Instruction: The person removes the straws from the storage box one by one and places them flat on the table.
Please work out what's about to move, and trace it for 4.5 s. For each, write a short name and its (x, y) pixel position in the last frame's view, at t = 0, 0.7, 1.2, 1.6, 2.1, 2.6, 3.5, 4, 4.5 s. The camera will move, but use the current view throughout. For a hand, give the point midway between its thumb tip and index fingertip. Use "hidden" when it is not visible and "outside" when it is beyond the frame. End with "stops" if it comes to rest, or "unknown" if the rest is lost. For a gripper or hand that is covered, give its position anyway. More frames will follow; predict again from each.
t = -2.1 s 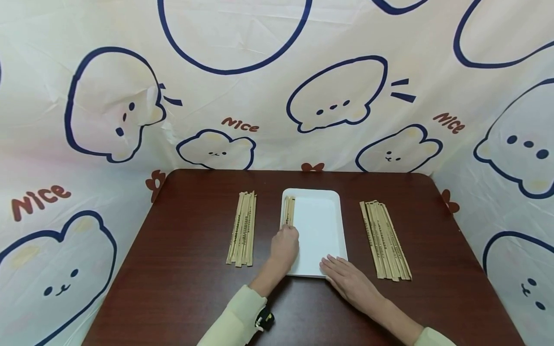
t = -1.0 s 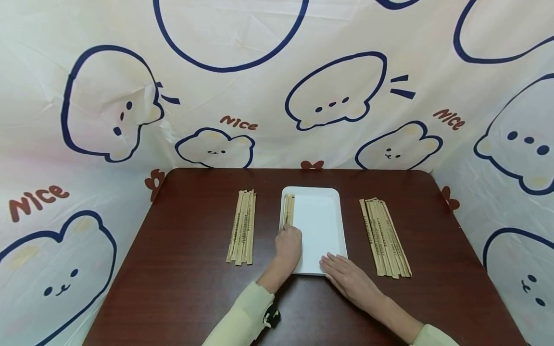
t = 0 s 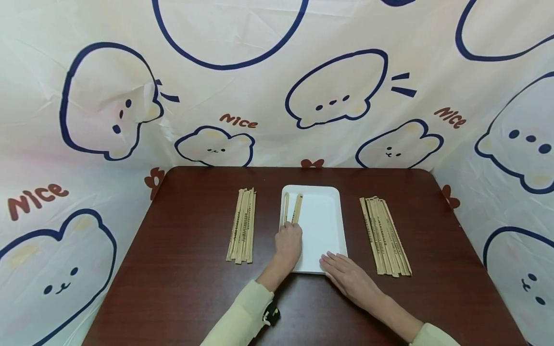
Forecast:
paper-wrapped straw: (295, 220) (295, 220) (296, 220) (296, 221) (295, 221) (292, 216) (276, 211) (263, 212) (251, 213)
left hand: (288, 230) (288, 231) (288, 230) (287, 231) (287, 231) (284, 227) (268, 224) (255, 224) (245, 224)

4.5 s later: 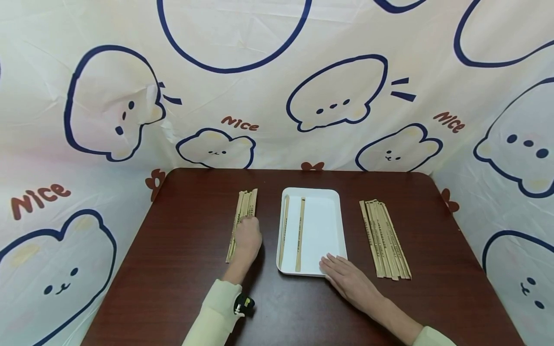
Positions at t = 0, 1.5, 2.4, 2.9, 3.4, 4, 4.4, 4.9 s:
paper-wrapped straw: (300, 235) (300, 235) (300, 235) (300, 235) (302, 230) (303, 229) (297, 223) (274, 213)
left hand: (246, 226) (248, 226) (280, 229) (292, 241) (292, 244) (292, 241) (286, 236) (267, 225)

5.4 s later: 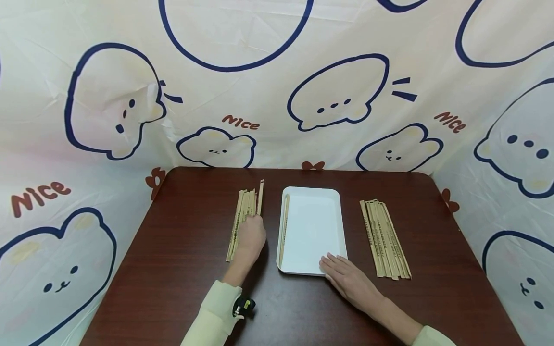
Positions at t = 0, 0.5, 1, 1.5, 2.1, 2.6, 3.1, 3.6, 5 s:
paper-wrapped straw: (259, 213) (246, 217) hidden hidden hidden hidden hidden hidden hidden
left hand: (252, 225) (241, 230) (237, 233) (237, 234) (236, 232) (248, 229) (273, 226) (288, 237) (286, 239)

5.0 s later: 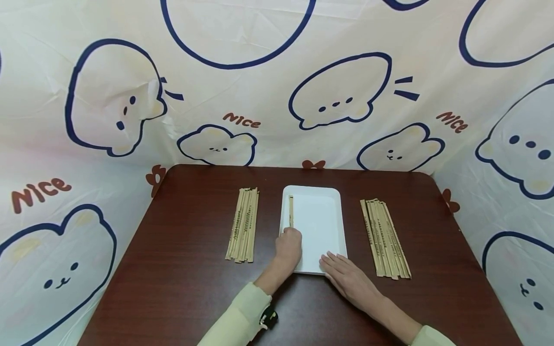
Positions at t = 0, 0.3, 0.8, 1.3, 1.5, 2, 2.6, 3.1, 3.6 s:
paper-wrapped straw: (291, 225) (293, 225) (295, 223) (283, 214) (276, 213) (261, 216) (248, 220) hidden hidden
left hand: (286, 238) (286, 238) (287, 236) (275, 228) (268, 227) (254, 228) (242, 231) stops

